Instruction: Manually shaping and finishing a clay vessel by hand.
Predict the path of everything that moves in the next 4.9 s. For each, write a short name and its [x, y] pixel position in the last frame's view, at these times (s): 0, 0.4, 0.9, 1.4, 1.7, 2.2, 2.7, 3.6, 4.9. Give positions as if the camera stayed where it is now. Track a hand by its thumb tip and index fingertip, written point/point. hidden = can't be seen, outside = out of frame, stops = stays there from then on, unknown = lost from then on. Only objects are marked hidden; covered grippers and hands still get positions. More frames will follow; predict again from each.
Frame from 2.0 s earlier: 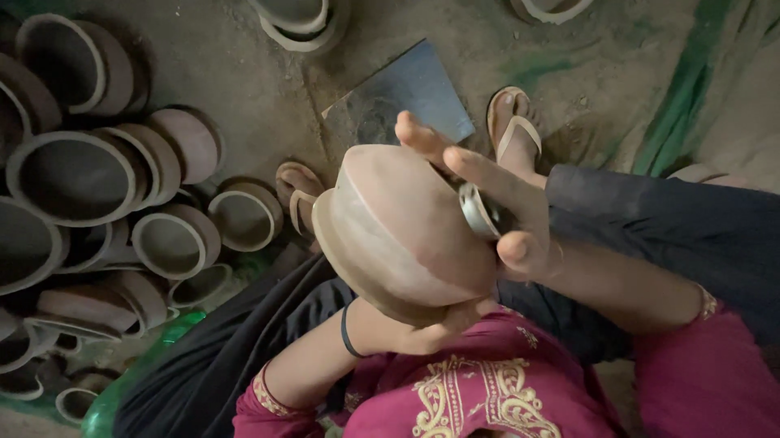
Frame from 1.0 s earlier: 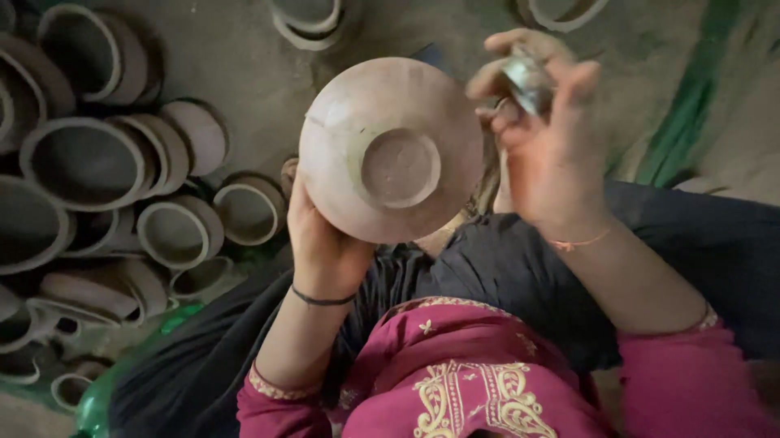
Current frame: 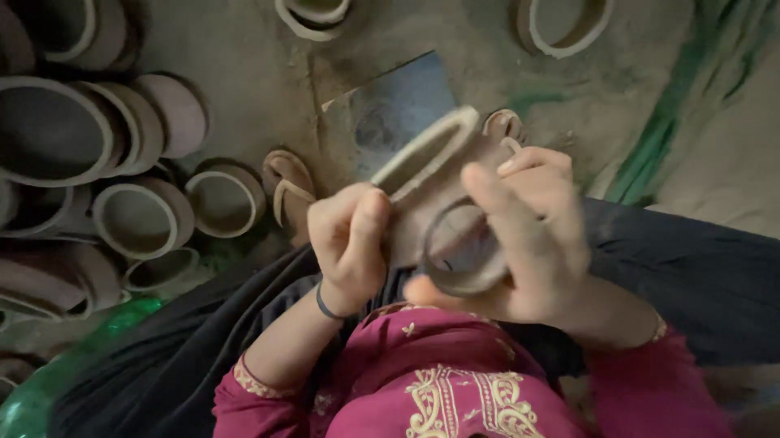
unfired clay bowl: [436, 185] [433, 195] [433, 195] [432, 197] [427, 192] [408, 172] [423, 187] [475, 149] [430, 178]
metal ring scraper: [463, 248] [456, 231] [458, 233] [455, 223] [451, 225] [482, 258] [461, 255] [595, 90] [450, 236]
left hand: [368, 193]/[376, 218] [397, 215]/[405, 238] [398, 214]/[404, 240] [397, 206]/[403, 235] [392, 204]/[396, 233] [327, 168]/[339, 209] [344, 177]/[360, 221] [441, 195]/[419, 194] [389, 205]/[383, 229]
right hand: [409, 303]/[475, 177] [400, 258]/[461, 175] [405, 249]/[458, 175] [413, 231]/[445, 170] [412, 231]/[441, 173] [434, 273]/[475, 195] [412, 263]/[459, 198] [593, 90]/[570, 52] [399, 263]/[446, 178]

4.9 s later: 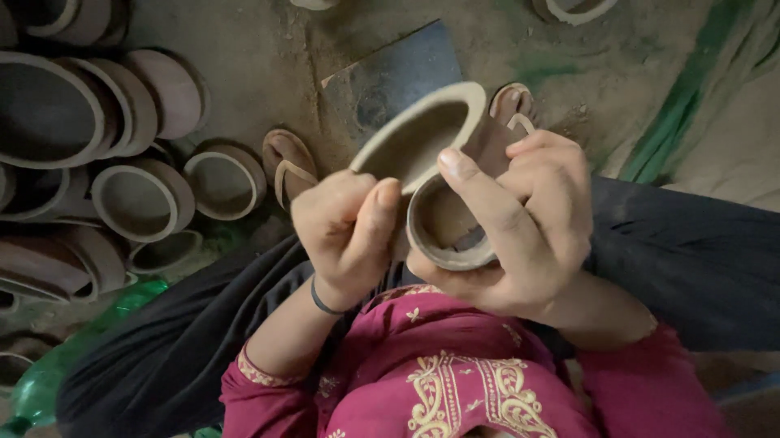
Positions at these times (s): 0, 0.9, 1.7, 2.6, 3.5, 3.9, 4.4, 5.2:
unfired clay bowl: [433, 158] [383, 140] [384, 136] [421, 177] [414, 137] [404, 124] [412, 123] [502, 152]
metal ring scraper: [453, 221] [458, 246] [464, 234] [462, 243] [418, 127] [431, 201] [516, 166] [535, 50]
left hand: [390, 187]/[384, 213] [295, 146]/[313, 195] [261, 116]/[319, 104] [353, 135]/[405, 150] [359, 151]/[397, 131] [322, 121]/[370, 95] [339, 128]/[369, 104] [451, 233]/[412, 216]
right hand: [399, 250]/[449, 159] [429, 266]/[460, 192] [428, 248]/[464, 187] [435, 281]/[433, 220] [398, 147]/[410, 68] [402, 217]/[416, 172] [516, 200]/[532, 103] [576, 55]/[519, 69]

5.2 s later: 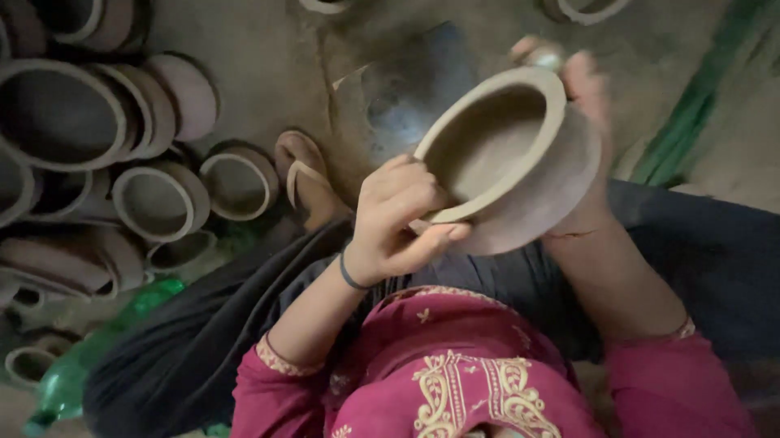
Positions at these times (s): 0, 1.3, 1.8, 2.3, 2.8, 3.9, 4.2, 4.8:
unfired clay bowl: [512, 161] [467, 159] [404, 155] [387, 158] [406, 163] [447, 174] [466, 198] [440, 185]
metal ring scraper: [545, 61] [485, 80] [447, 195] [452, 226] [468, 221] [443, 252] [477, 127] [468, 200]
left hand: [461, 240]/[423, 222] [481, 205]/[481, 189] [377, 147]/[404, 127] [359, 201]/[409, 136] [410, 192]/[413, 158] [389, 132]/[484, 140] [458, 214]/[488, 218] [431, 156]/[463, 152]
right hand: [585, 65]/[528, 79] [504, 71]/[479, 48] [423, 202]/[449, 148] [424, 231]/[456, 174] [442, 226]/[466, 166] [423, 259]/[426, 203] [487, 129]/[472, 120] [445, 222]/[470, 144]

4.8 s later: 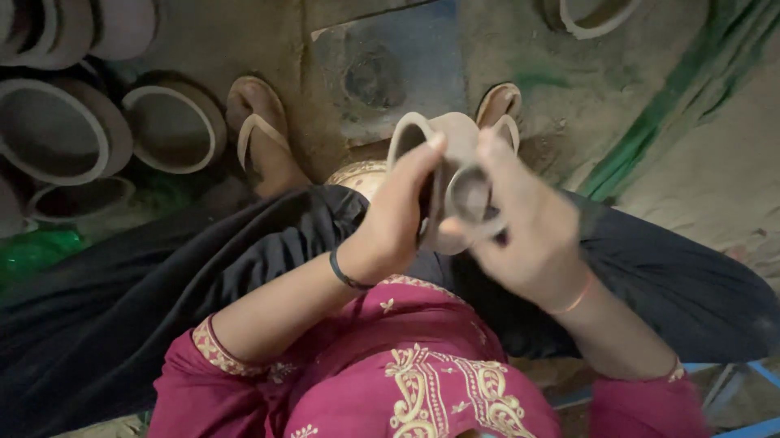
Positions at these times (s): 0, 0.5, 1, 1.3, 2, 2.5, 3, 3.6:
unfired clay bowl: [439, 176] [446, 186] [505, 245] [469, 199] [466, 199] [460, 207] [461, 207] [460, 215]
metal ring scraper: [475, 201] [478, 218] [496, 161] [506, 131] [501, 182] [508, 179] [505, 197] [513, 188]
left hand: [437, 144]/[468, 146] [441, 154]/[458, 173] [526, 327]/[498, 296] [490, 277]/[487, 256] [446, 217]/[475, 215] [432, 209]/[453, 227] [440, 218]/[475, 203] [458, 204]/[459, 233]
right hand: [443, 219]/[492, 141] [453, 221]/[495, 160] [485, 156]/[466, 152] [491, 137]/[476, 120] [483, 199]/[510, 138] [492, 201]/[506, 140] [490, 211]/[506, 150] [498, 185]/[493, 142]

